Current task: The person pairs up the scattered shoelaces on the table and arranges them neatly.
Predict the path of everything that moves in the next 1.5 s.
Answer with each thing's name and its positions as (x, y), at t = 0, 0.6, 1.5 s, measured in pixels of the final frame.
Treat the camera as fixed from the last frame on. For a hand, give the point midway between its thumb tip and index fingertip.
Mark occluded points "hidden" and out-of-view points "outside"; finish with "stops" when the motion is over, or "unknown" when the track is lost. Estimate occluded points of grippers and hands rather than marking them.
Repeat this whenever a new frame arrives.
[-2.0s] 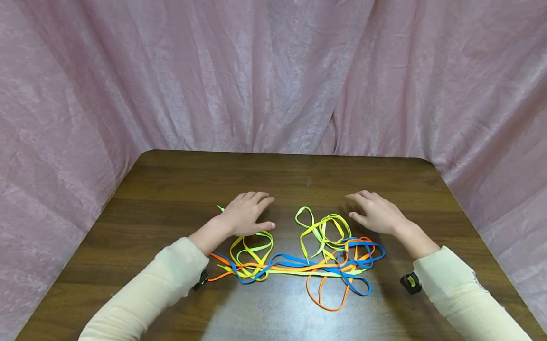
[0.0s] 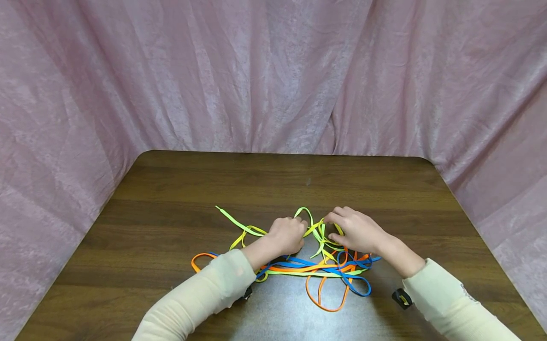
left hand: (299, 234) (298, 230) (283, 225)
right hand: (324, 230) (322, 242) (333, 226)

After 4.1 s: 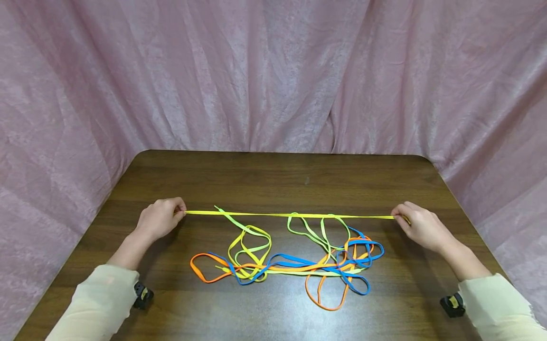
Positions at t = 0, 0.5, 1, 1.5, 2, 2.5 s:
yellow shoelace: (292, 216) (290, 212) (291, 210) (291, 203) (292, 192) (293, 185)
left hand: (182, 212) (173, 208) (171, 207) (176, 200) (182, 187) (184, 181)
right hand: (391, 217) (400, 214) (403, 213) (402, 206) (400, 196) (397, 187)

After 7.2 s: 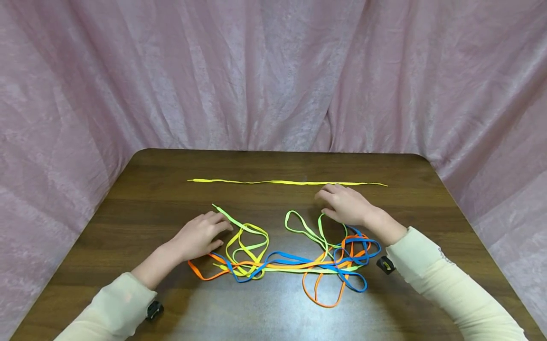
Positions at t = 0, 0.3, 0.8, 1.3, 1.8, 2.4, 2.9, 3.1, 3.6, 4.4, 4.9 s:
yellow shoelace: (247, 252) (247, 252) (247, 252) (247, 252) (248, 251) (245, 251) (244, 254) (248, 258) (258, 256) (275, 245) (284, 239)
left hand: (225, 236) (228, 243) (225, 246) (226, 242) (228, 237) (226, 233) (221, 232) (217, 230) (210, 228) (196, 224) (195, 226)
right hand: (316, 205) (304, 212) (284, 226) (272, 239) (261, 249) (255, 252) (263, 249) (269, 243) (287, 234) (323, 225) (337, 228)

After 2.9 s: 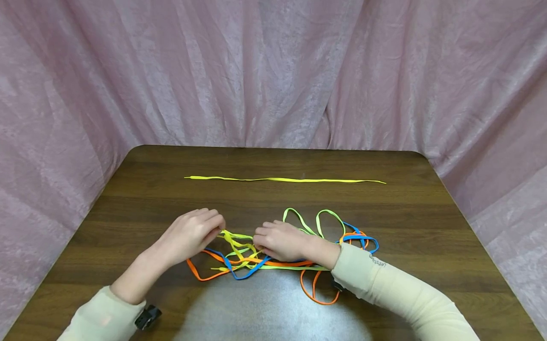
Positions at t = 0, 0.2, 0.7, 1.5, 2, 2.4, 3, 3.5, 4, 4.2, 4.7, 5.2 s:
yellow shoelace: (242, 252) (246, 256) (256, 254) (273, 243) (282, 237) (289, 229) (290, 230) (289, 230) (275, 232) (269, 233) (265, 237) (261, 231)
left hand: (218, 230) (214, 228) (207, 226) (193, 222) (192, 224) (188, 225) (191, 223) stops
right hand: (260, 247) (267, 241) (285, 232) (322, 223) (335, 226) (342, 226) (327, 222) (295, 223) (274, 229) (269, 231) (271, 232) (266, 230)

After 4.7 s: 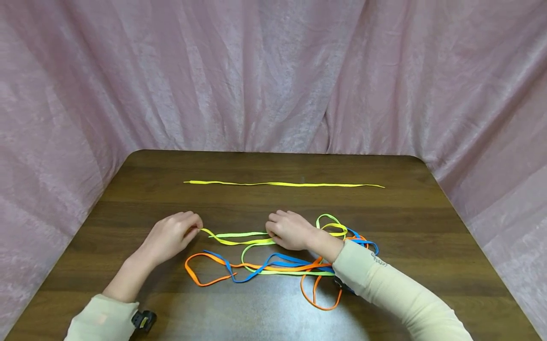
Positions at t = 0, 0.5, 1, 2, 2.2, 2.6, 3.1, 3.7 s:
yellow shoelace: (265, 241) (261, 235) (270, 231) (283, 229) (283, 227) (275, 226) (266, 222) (260, 217)
left hand: (197, 230) (194, 229) (188, 228) (185, 227) (183, 226) (175, 227) (165, 226) (155, 224)
right hand: (271, 236) (266, 234) (272, 229) (298, 229) (305, 227) (318, 223) (333, 217) (357, 207)

